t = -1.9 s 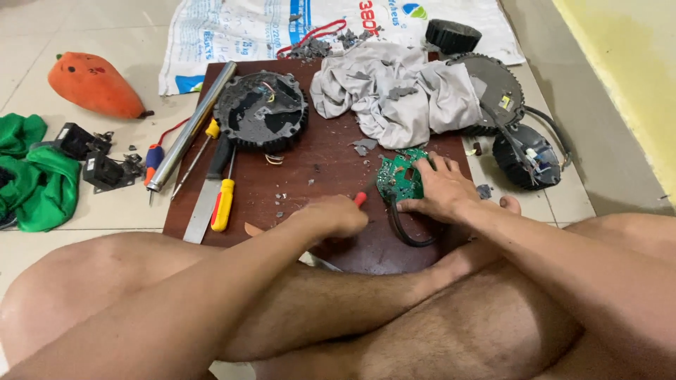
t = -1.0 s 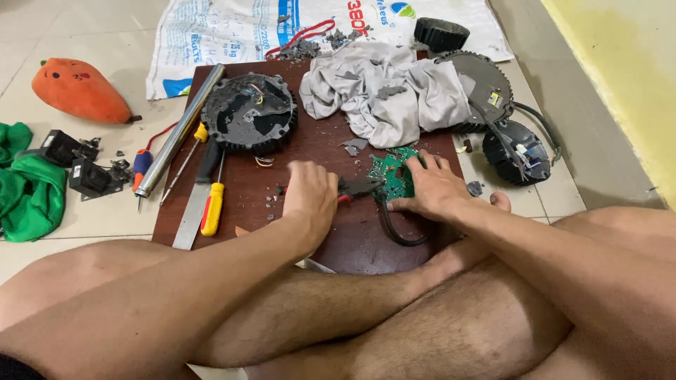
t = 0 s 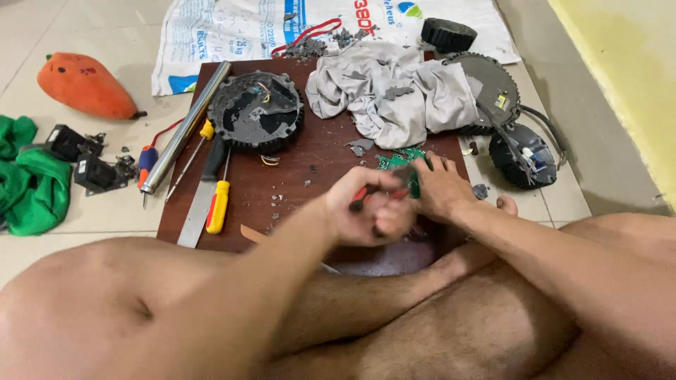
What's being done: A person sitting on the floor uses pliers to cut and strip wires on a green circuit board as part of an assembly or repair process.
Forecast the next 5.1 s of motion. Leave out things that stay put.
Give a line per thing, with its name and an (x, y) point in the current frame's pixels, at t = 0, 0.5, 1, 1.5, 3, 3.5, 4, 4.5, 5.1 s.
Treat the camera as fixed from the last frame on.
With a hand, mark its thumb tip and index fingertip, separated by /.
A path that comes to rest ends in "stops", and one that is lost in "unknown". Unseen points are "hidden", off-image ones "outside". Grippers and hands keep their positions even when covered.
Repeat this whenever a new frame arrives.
red-handled pliers: (372, 198) (361, 202) (359, 227) (357, 224) (357, 220) (357, 222) (355, 233) (355, 223) (355, 221)
green circuit board with black cable: (404, 170) (410, 171) (396, 194) stops
small copper wire coil: hidden hidden (395, 199) (394, 196) (397, 187) (407, 200) (398, 206) (404, 193) (406, 189)
left hand: (396, 192)/(392, 199) (375, 229)/(369, 230) (345, 258)/(346, 232) (344, 253)/(343, 226) (347, 250)/(343, 228) (331, 242)/(329, 225) (341, 268)/(351, 250) (333, 254)/(339, 225) (341, 252)/(342, 226)
right hand: (400, 204)/(413, 169) (407, 199)/(424, 155) (401, 195)/(399, 204) (402, 190)/(413, 207) (397, 180)/(405, 197) (410, 197)/(418, 204) (406, 202)/(400, 206) (409, 185)/(410, 196) (407, 173)/(399, 184)

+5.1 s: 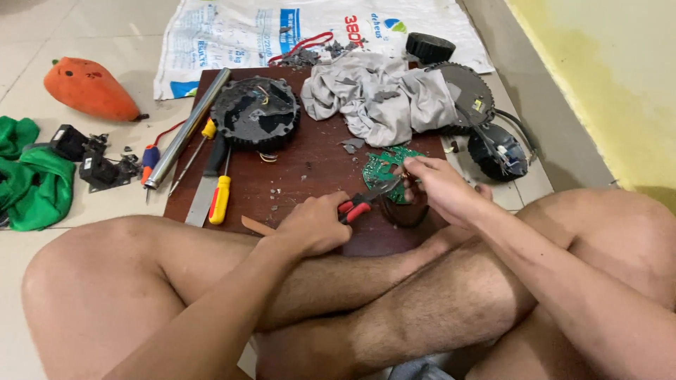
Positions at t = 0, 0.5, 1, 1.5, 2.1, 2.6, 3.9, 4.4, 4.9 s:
small copper wire coil: (406, 175) (408, 172) (409, 180) (413, 175) (388, 170) (396, 176) (402, 184) (407, 180) (401, 174)
left hand: (346, 231)/(346, 210) (345, 223)/(342, 202) (330, 210)/(334, 191) (330, 210)/(336, 189) (342, 231)/(347, 218) (339, 229)/(338, 206) (340, 219)/(330, 202) (338, 223)/(328, 205) (349, 230)/(343, 208)
right hand: (406, 160)/(398, 172) (406, 163)/(407, 170) (409, 176)/(414, 180) (412, 169)/(415, 172) (395, 176)/(399, 180) (398, 171)/(401, 194) (407, 181)/(421, 202) (409, 168)/(409, 202) (410, 167)/(398, 167)

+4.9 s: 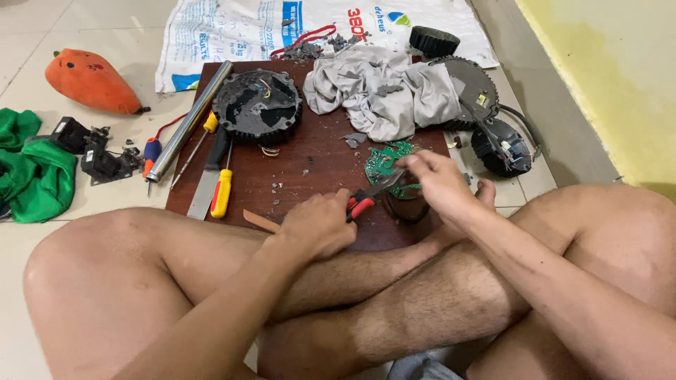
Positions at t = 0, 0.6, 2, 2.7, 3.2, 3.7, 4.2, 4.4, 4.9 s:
red-handled pliers: (362, 199) (353, 189) (357, 190) (353, 188) (355, 188) (359, 179) (359, 184) (351, 189) (353, 189)
small copper wire coil: (402, 168) (402, 167) (406, 171) (399, 163) (399, 158) (396, 145) (413, 150) (410, 167) (400, 161)
left hand: (350, 224)/(343, 202) (332, 213)/(334, 190) (338, 212)/(340, 190) (335, 206)/(334, 194) (339, 206)/(339, 194) (356, 204)/(354, 206) (338, 205)/(341, 186) (325, 204)/(335, 184) (345, 205)/(344, 199)
right hand: (411, 161)/(399, 161) (411, 165)/(397, 172) (405, 177)/(413, 184) (397, 170)/(402, 189) (402, 163)/(414, 180) (403, 158)/(412, 159) (415, 144)/(423, 166) (411, 163)/(432, 176) (407, 156)/(412, 179)

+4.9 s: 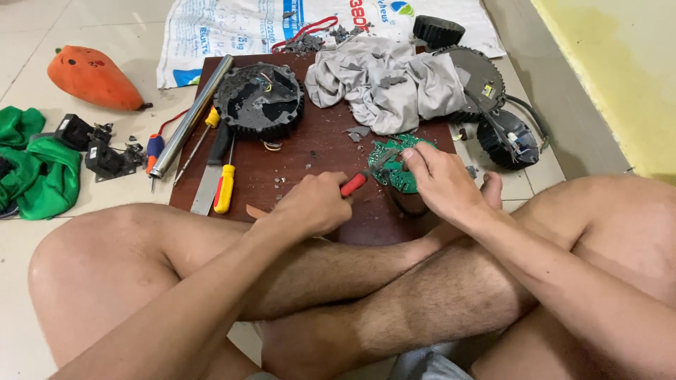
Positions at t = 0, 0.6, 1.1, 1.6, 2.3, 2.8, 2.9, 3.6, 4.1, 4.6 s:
red-handled pliers: (354, 184) (367, 183) (353, 174) (363, 188) (348, 177) (355, 194) (355, 194) (364, 187) stops
small copper wire coil: (400, 155) (417, 140) (409, 142) (401, 143) (398, 150) (396, 154) (397, 153) (415, 160) (398, 153) (405, 153)
left hand: (346, 200)/(345, 194) (364, 200)/(364, 194) (354, 197)/(354, 193) (372, 209)/(369, 215) (342, 195)/(345, 193) (360, 212)/(359, 210) (361, 212)/(359, 211) (359, 215)/(366, 209) (358, 220)/(366, 215) (366, 211)/(365, 210)
right hand: (407, 150)/(412, 173) (421, 133)/(419, 159) (421, 133)/(413, 151) (405, 148)/(403, 165) (397, 158)/(399, 161) (402, 161)/(404, 170) (404, 158)/(408, 173) (415, 147)/(402, 165) (403, 162)/(402, 159) (414, 148)/(407, 166)

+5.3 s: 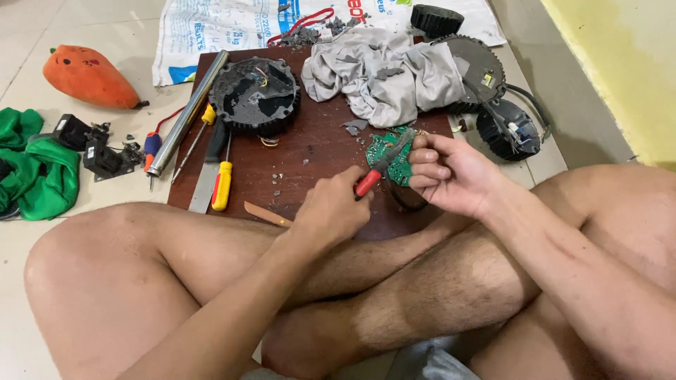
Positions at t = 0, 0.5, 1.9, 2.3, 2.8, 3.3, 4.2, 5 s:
red-handled pliers: (369, 180) (379, 180) (361, 167) (355, 186) (351, 185) (354, 177) (362, 182) (348, 183)
small copper wire coil: (417, 133) (422, 132) (418, 142) (400, 158) (398, 162) (410, 150) (410, 153) (401, 155)
left hand: (367, 199)/(366, 187) (380, 201)/(377, 194) (335, 175)/(335, 170) (333, 208)/(330, 196) (330, 198)/(324, 188) (333, 192)/(331, 185) (340, 193)/(339, 186) (326, 195)/(323, 193)
right hand: (423, 134)/(425, 140) (430, 124)/(418, 141) (424, 132)/(421, 147) (403, 168)/(407, 170) (404, 160)/(413, 185) (414, 143)/(404, 154) (418, 144)/(415, 161) (404, 160)/(410, 168)

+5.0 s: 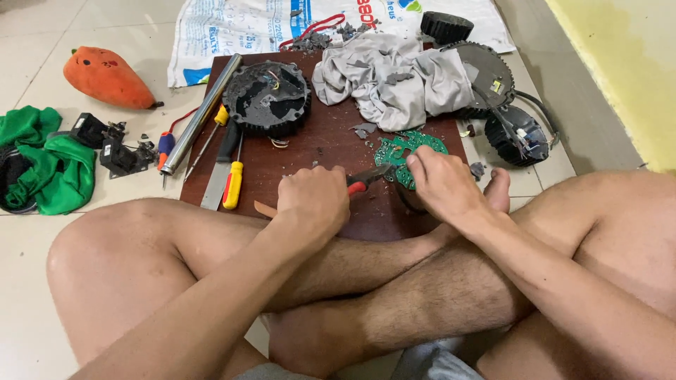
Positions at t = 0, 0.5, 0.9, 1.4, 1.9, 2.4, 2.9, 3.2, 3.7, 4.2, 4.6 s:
red-handled pliers: (355, 184) (346, 186) (353, 180) (350, 190) (348, 189) (360, 191) (348, 187) (338, 186) (329, 178) (301, 169) (296, 164)
small copper wire coil: (407, 156) (401, 152) (420, 145) (405, 152) (412, 156) (419, 160) (413, 154) (448, 151) hidden hidden hidden
left hand: (332, 195)/(329, 193) (324, 196)/(322, 190) (328, 193)/(329, 185) (326, 208)/(328, 194) (322, 199)/(325, 191) (335, 211)/(338, 195) (331, 206)/(332, 194) (337, 203)/(334, 198) (330, 196)/(323, 196) (310, 180)/(288, 169) (297, 219)/(286, 211)
right hand: (410, 162)/(416, 169) (413, 156)/(411, 178) (422, 141)/(420, 156) (414, 153)/(415, 166) (418, 152)/(418, 174) (416, 150)/(415, 158) (416, 149)/(409, 162) (463, 143)/(451, 155) (551, 101)/(552, 105) (396, 207)/(392, 179) (395, 192)/(412, 194)

